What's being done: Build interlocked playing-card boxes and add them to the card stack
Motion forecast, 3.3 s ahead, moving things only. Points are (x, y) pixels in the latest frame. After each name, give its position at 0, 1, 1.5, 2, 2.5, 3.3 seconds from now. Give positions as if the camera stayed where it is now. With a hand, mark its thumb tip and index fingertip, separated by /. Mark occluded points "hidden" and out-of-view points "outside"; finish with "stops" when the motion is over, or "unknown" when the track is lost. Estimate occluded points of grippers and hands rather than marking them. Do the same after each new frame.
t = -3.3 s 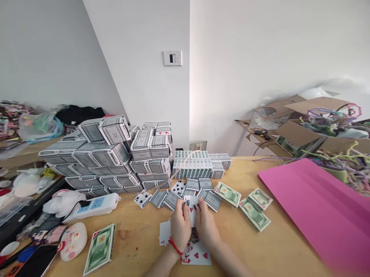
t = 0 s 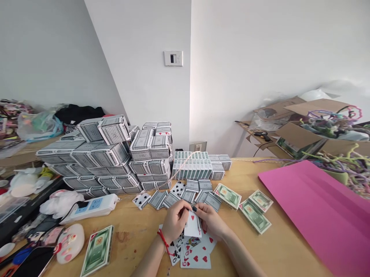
ace of hearts playing card: (193, 222) (189, 214) (191, 206) (191, 209) (186, 207) (189, 204)
left hand: (187, 210)/(191, 213) (187, 201)/(188, 202) (189, 205)/(186, 207) (188, 203)/(186, 199) (190, 204)/(187, 200) (184, 199)/(184, 198)
right hand: (193, 207)/(196, 215) (195, 204)/(193, 209) (198, 201)/(196, 205) (198, 201)/(198, 207) (194, 207)/(196, 213) (199, 202)/(198, 208)

